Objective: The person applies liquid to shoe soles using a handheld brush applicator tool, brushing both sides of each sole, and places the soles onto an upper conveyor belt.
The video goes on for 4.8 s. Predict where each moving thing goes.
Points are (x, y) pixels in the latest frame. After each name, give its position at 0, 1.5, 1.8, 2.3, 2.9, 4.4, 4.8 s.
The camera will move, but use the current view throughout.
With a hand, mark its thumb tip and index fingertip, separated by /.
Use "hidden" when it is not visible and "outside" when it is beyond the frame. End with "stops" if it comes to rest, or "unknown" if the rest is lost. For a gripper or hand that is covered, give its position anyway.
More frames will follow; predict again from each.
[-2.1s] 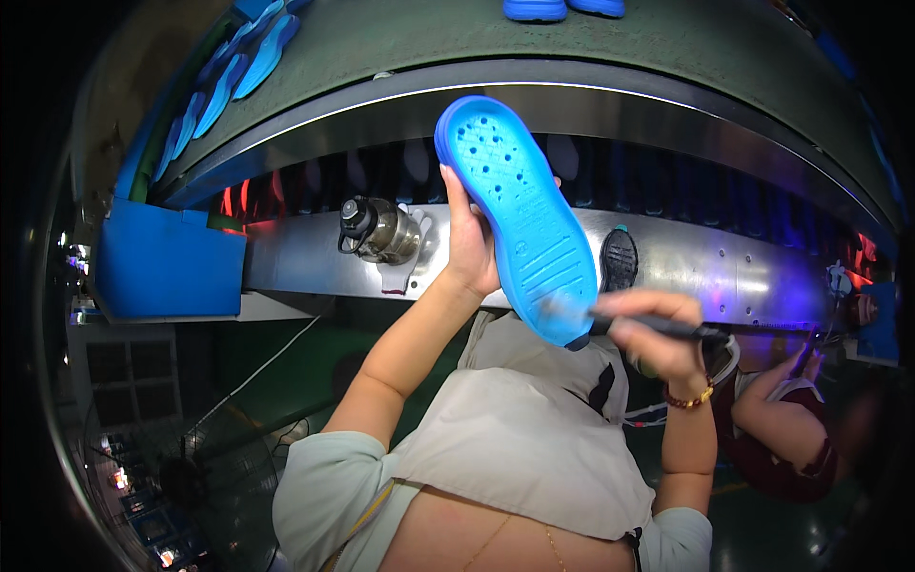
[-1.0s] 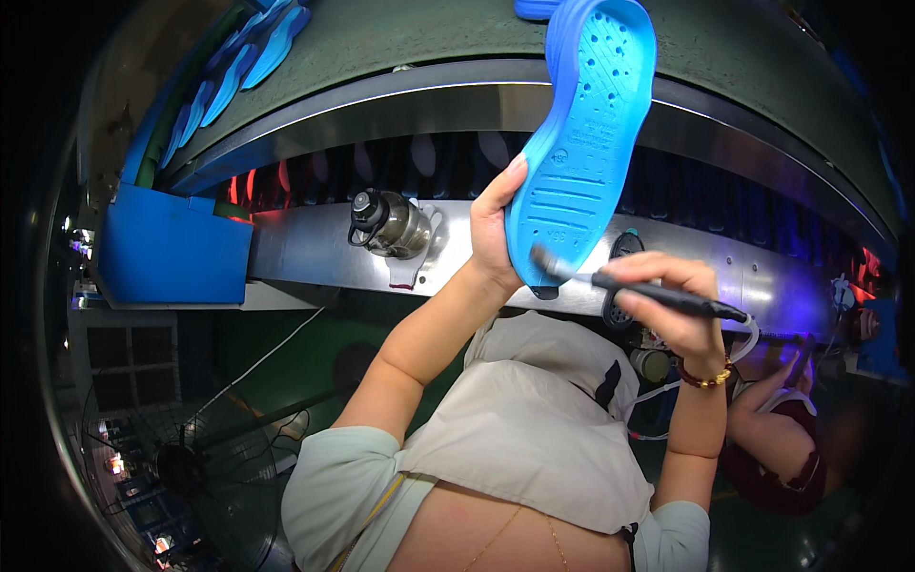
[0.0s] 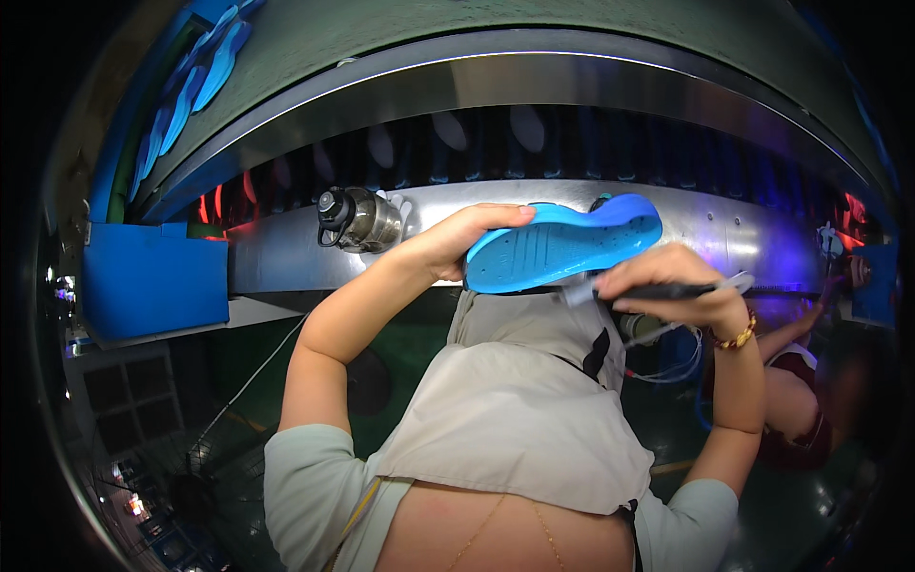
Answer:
blue shoe sole: (562, 246) (210, 86) stops
black-handled brush applicator: (643, 292) (610, 231) (601, 235) (589, 252) stops
left hand: (536, 211)/(553, 230) (269, 63)/(287, 57) (382, 45)/(378, 43) (373, 46)/(374, 50) (375, 55)/(376, 61) (340, 60)/(350, 56) (326, 70)/(335, 65)
right hand: (622, 308)/(610, 294) (625, 234)/(614, 229) (615, 247)/(596, 236) (530, 390)/(539, 393) (523, 372)/(529, 373) (498, 259)/(506, 234) (491, 260)/(497, 235)

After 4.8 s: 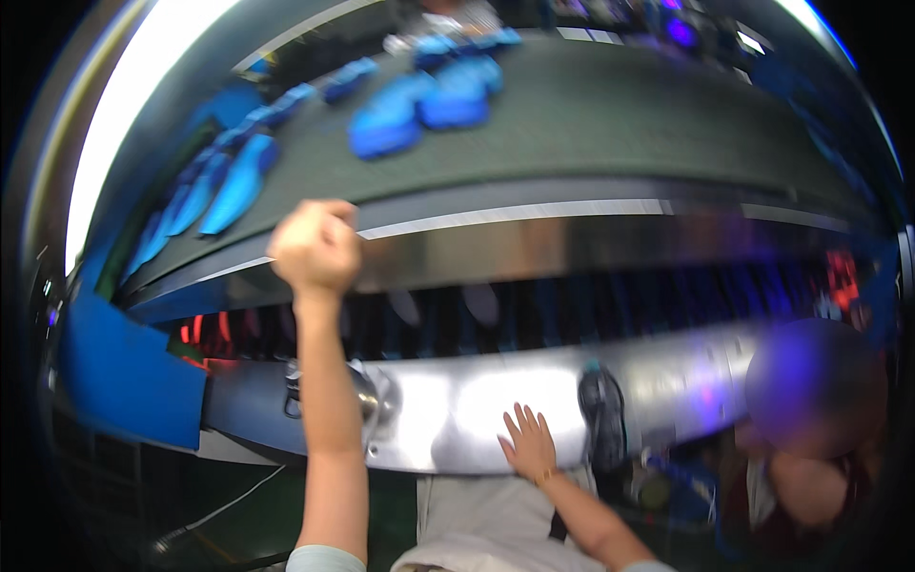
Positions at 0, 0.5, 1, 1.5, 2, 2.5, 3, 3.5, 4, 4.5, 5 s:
left hand: (329, 219)/(340, 215) (315, 227)/(319, 215) (326, 229)/(328, 222) (332, 228)/(336, 219) (336, 227)/(342, 219) (341, 226)/(346, 217) (347, 222)/(352, 218) (353, 221)/(358, 219) (350, 227)/(362, 217) (356, 221)/(370, 212) (361, 219)/(375, 209)

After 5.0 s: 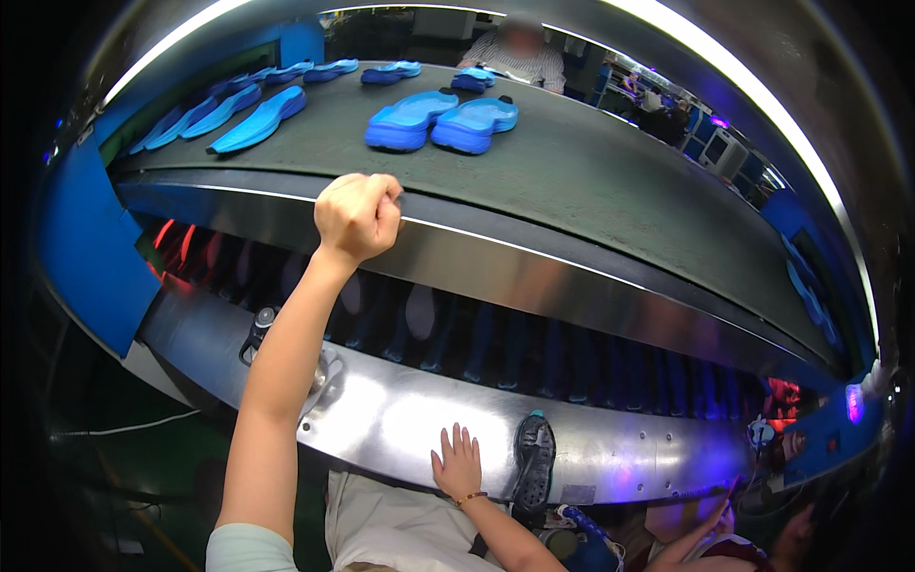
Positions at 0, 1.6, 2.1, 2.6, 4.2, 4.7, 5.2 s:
right hand: (435, 454)/(446, 431) (696, 565)/(646, 555) outside/(449, 571) outside (686, 555)/(673, 491) (628, 468)/(595, 445) (579, 463)/(547, 448)

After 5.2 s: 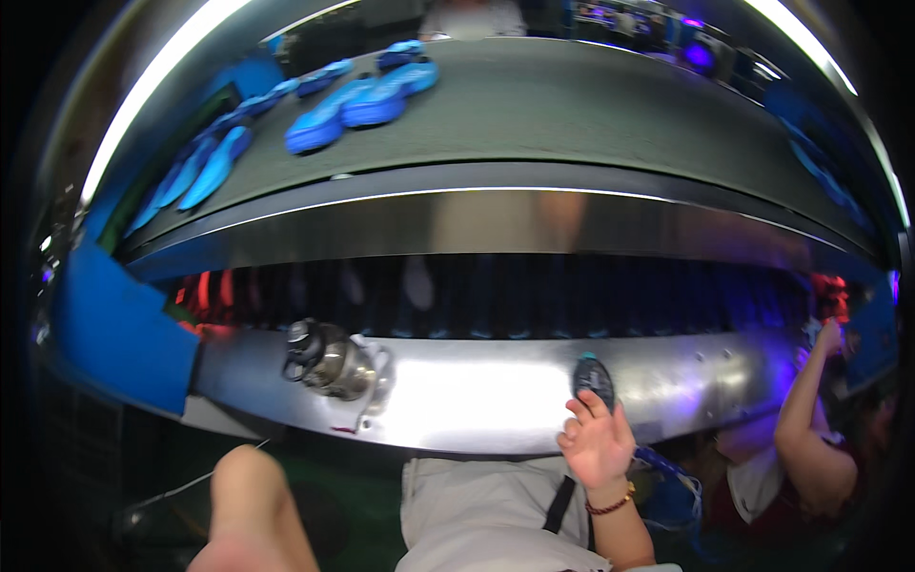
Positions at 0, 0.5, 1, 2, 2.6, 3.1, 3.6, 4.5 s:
black-handled brush applicator: (581, 419) (581, 419) (581, 419) (629, 385) (548, 364) (502, 443) (508, 438) (523, 445)
blue shoe sole: (326, 119) (326, 119) (383, 106) (459, 414) (508, 413) (463, 385) (476, 405) (409, 363)
left hand: outside (351, 136)/(343, 83) (399, 118)/(385, 121) (422, 392)/(472, 395) (456, 377)/(529, 379) (418, 364)/(475, 352) (426, 368)/(500, 361) (353, 368)/(431, 330)
right hand: (620, 405)/(583, 395) (591, 448)/(566, 455) (602, 456)/(577, 454) (624, 368)/(620, 363) (552, 352)/(545, 341) (500, 430)/(497, 416) (516, 418)/(507, 404) (511, 433)/(505, 415)

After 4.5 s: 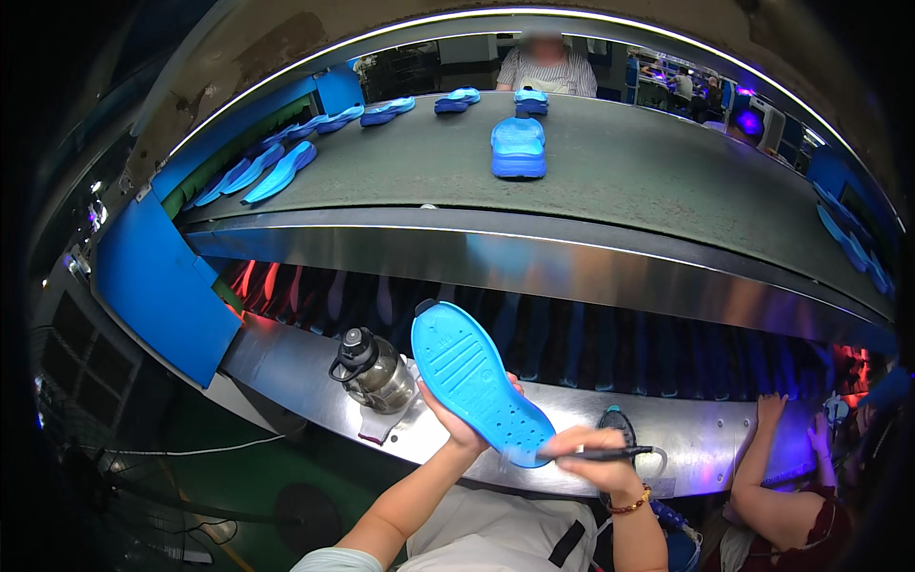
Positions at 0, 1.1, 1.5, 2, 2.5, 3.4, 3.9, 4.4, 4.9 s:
black-handled brush applicator: (586, 455) (576, 466) (591, 482) (598, 442) (594, 467) (609, 476) (630, 443) (611, 430) (596, 471)
blue shoe sole: (479, 383) (484, 375) (483, 373) (502, 352) (605, 374) (578, 419) (567, 408) (553, 421) (528, 422)
left hand: (415, 383)/(495, 361) (410, 375)/(495, 350) (407, 372)/(499, 349) (431, 352)/(519, 328) (534, 382)/(570, 375) (548, 396)/(568, 411) (529, 367)/(549, 391) (502, 369)/(571, 383) (472, 372)/(546, 378)
right hand: (555, 462)/(553, 445) (562, 472)/(560, 456) (570, 499)/(563, 482) (587, 447)/(583, 433) (575, 475)/(571, 458) (595, 481)/(584, 470) (608, 459)/(600, 447) (594, 434)/(595, 421) (573, 473)/(571, 462)

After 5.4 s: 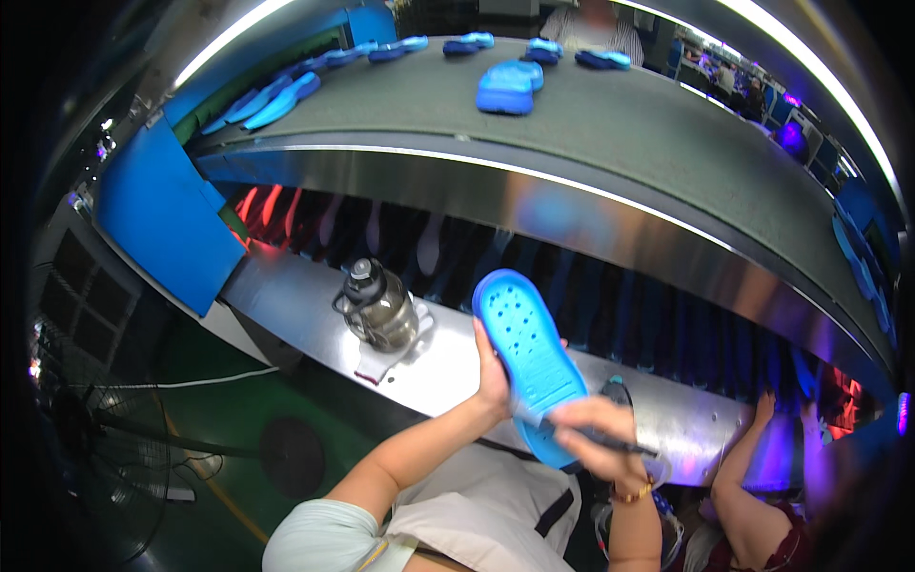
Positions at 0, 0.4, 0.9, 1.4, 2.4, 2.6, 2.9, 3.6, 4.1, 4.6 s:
black-handled brush applicator: (586, 433) (570, 465) (582, 429) (578, 469) (580, 450) (609, 427) (573, 485) (629, 440) (661, 369) (649, 442)
blue shoe sole: (533, 366) (517, 367) (514, 363) (510, 358) (569, 294) (587, 293) (596, 303) (579, 395) (562, 370) (385, 162)
left hand: (470, 322)/(550, 324) (451, 328)/(529, 327) unknown
right hand: (566, 435)/(564, 421) (553, 459)/(548, 442) (563, 435)/(564, 420) (559, 466)/(557, 451) (570, 447)/(572, 431) (593, 434)/(597, 418) (561, 477)/(560, 464) (611, 449)/(603, 436) (646, 374)/(643, 364) (652, 436)/(649, 426)

